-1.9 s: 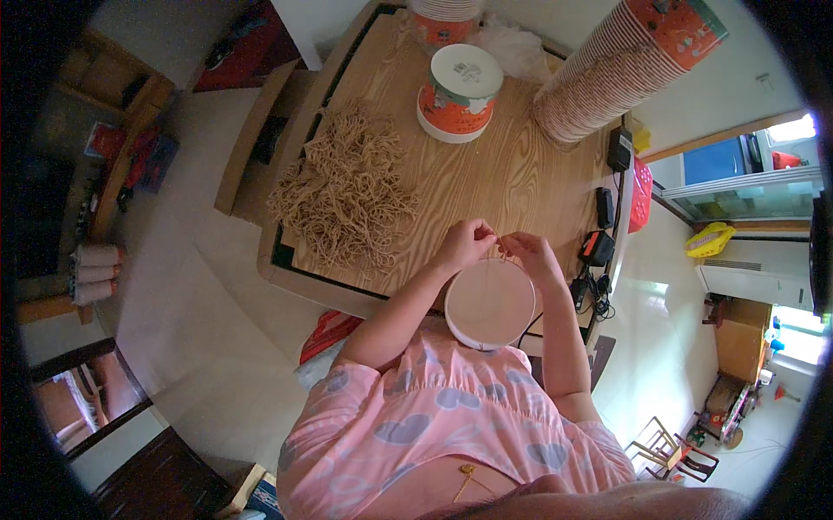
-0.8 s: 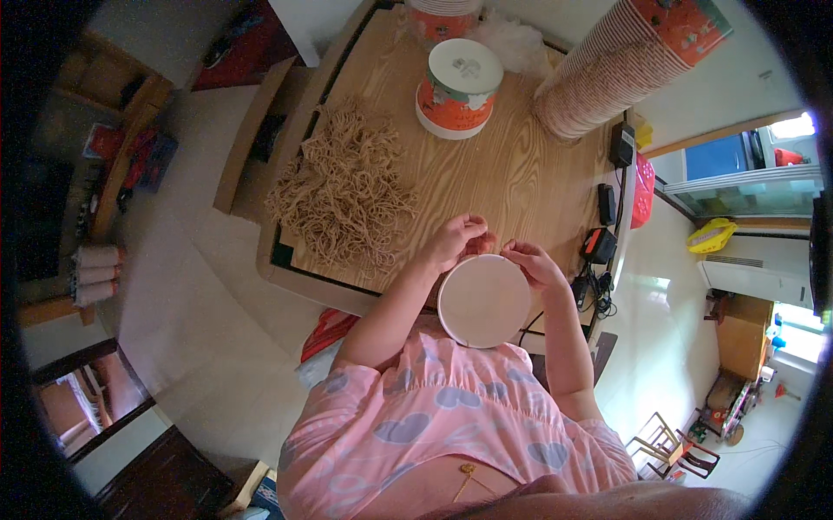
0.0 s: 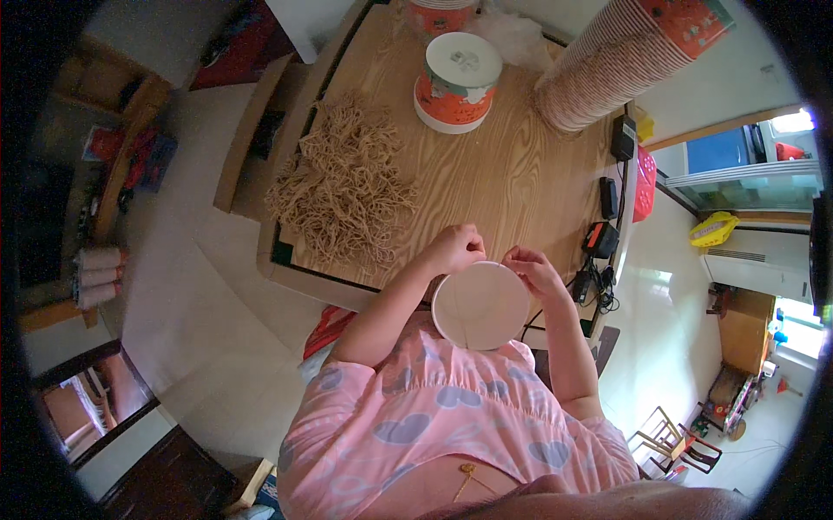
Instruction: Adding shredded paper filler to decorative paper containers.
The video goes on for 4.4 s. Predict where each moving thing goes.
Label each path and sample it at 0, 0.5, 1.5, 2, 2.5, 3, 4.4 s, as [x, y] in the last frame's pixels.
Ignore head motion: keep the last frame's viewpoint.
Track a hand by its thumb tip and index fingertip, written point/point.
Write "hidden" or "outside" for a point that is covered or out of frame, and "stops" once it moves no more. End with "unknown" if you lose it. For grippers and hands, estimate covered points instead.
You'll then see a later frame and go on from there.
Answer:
orange and green paper bucket: [480, 304] [489, 291] [487, 272] [485, 270] [491, 291] [491, 282] [484, 292]
brown paper twine strand: [492, 263] [504, 279] [499, 287] [502, 281] [505, 248] [475, 247] [491, 247]
left hand: [482, 258]/[478, 254] [495, 279]/[491, 276] [490, 295]/[490, 286] [493, 277]/[490, 272] [482, 238]/[478, 238] [477, 247]/[473, 239] [483, 253]/[482, 245]
right hand: [508, 262]/[507, 265] [520, 291]/[522, 287] [510, 297]/[512, 291] [516, 291]/[520, 281] [536, 269]/[542, 256] [532, 288]/[541, 275] [515, 249]/[514, 252]

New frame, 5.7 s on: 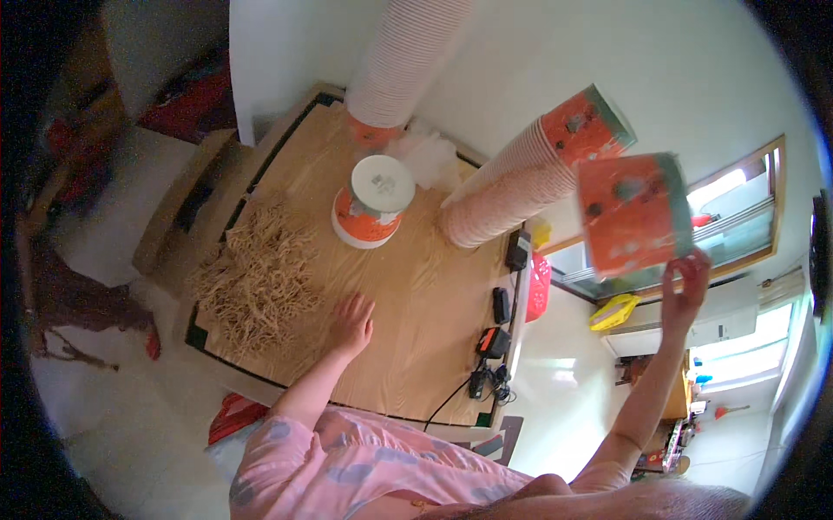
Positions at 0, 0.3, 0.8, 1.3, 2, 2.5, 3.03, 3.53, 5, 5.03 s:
orange and green paper bucket: [633, 213] [675, 130] [639, 107] [612, 121] [597, 128] [591, 131] [586, 138] stops
left hand: [370, 321]/[370, 303] [370, 321]/[368, 304] [369, 323]/[367, 305] [368, 324]/[366, 307] [368, 324]/[366, 306] [368, 324]/[366, 307] [367, 323]/[364, 307] [343, 289]/[338, 279] [358, 441]/[357, 435] [358, 441]/[358, 435]
right hand: [669, 268]/[681, 252] [709, 179]/[718, 162] [681, 138]/[683, 117] [655, 146]/[654, 123] [645, 149]/[640, 123] [635, 154]/[634, 127] [581, 202]/[613, 165] [419, 266]/[419, 256] [363, 420]/[346, 406] [363, 420]/[347, 407]

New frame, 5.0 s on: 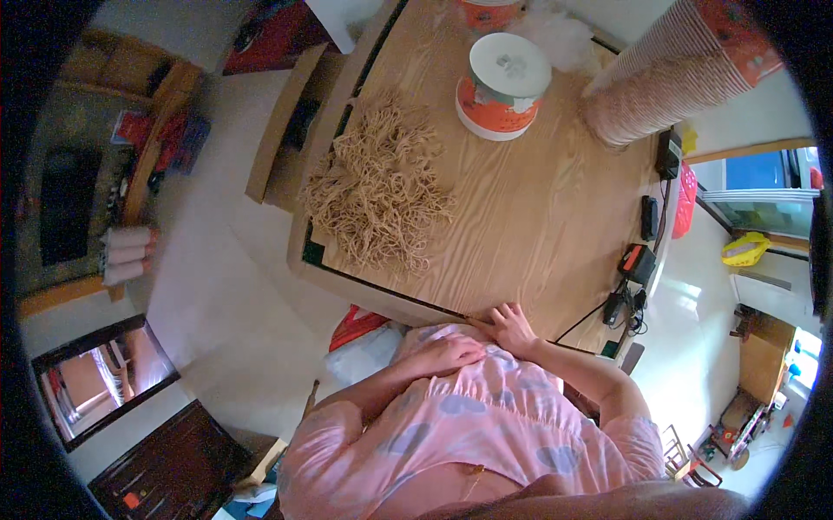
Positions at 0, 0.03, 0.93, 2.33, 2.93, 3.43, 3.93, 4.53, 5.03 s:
orange and green paper bucket: [504, 84] [504, 84] [500, 95] [520, 152] [524, 272] [529, 267] [525, 271] stops
brown paper twine strand: hidden hidden hidden hidden hidden hidden hidden [391, 166] [357, 140]
left hand: [479, 359]/[480, 351] [479, 360]/[480, 352] [449, 100]/[449, 100] [447, 95]/[453, 93] [470, 262]/[467, 237] [449, 247]/[447, 238] [398, 176]/[389, 180] [397, 167]/[393, 171] [319, 104]/[328, 107]
right hand: [489, 334]/[474, 318] [490, 334]/[474, 319] [538, 117]/[534, 118] [591, 120]/[583, 120] [562, 280]/[580, 264] [563, 275]/[576, 259] [568, 283]/[581, 267] [564, 268]/[578, 254] [567, 275]/[578, 259]

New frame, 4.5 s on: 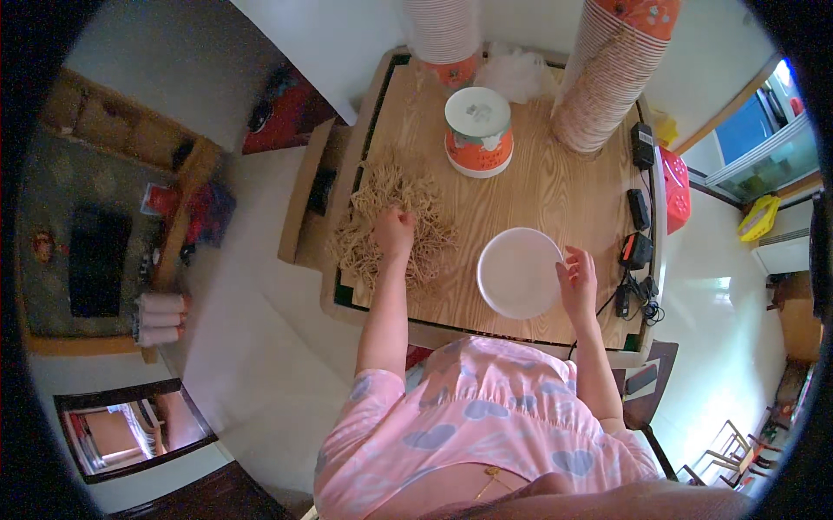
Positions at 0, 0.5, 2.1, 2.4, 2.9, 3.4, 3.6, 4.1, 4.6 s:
brown paper twine strand: [402, 212] [367, 183] [503, 316] [501, 315] [504, 315] [513, 308] [510, 312] stops
left hand: [407, 212]/[404, 216] [337, 159]/[343, 161] [494, 316]/[502, 313] [508, 325]/[509, 299] [501, 318]/[501, 308] [498, 315]/[497, 312] [500, 316]/[498, 312] [504, 319]/[503, 312] [507, 319]/[509, 311]
right hand: [560, 267]/[569, 252] [565, 274]/[572, 258] [509, 325]/[509, 314] [513, 319]/[513, 315] [516, 322]/[516, 317] [534, 310]/[535, 303] [521, 319]/[522, 305] [521, 316]/[523, 312] [522, 313]/[524, 314]

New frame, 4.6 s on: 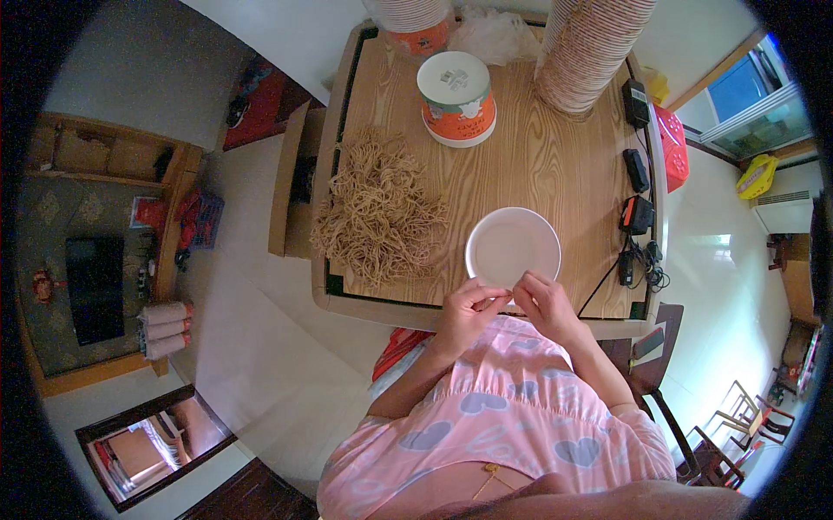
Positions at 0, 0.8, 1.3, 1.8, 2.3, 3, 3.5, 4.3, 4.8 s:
orange and green paper bucket: [513, 253] [502, 268] [501, 264] [500, 262] [502, 260] [513, 287] [517, 294] [523, 296] [530, 294]
brown paper twine strand: [512, 295] [521, 245] [484, 279] [481, 279] [483, 278] [528, 239] [532, 235] [522, 242] [527, 240]
left hand: [503, 300]/[505, 292] [519, 245]/[515, 244] [529, 241]/[525, 241] [530, 238]/[527, 236] [530, 236]/[525, 236] [514, 239]/[511, 239] [529, 241]/[526, 235] [520, 234]/[519, 234] [526, 232]/[527, 234]
right hand: [518, 293]/[520, 294] [547, 251]/[541, 234] [546, 254]/[542, 236] [543, 247]/[539, 238] [544, 230]/[538, 230] [544, 228]/[544, 229] [534, 236]/[537, 232] [529, 252]/[531, 249] [534, 244]/[537, 240]

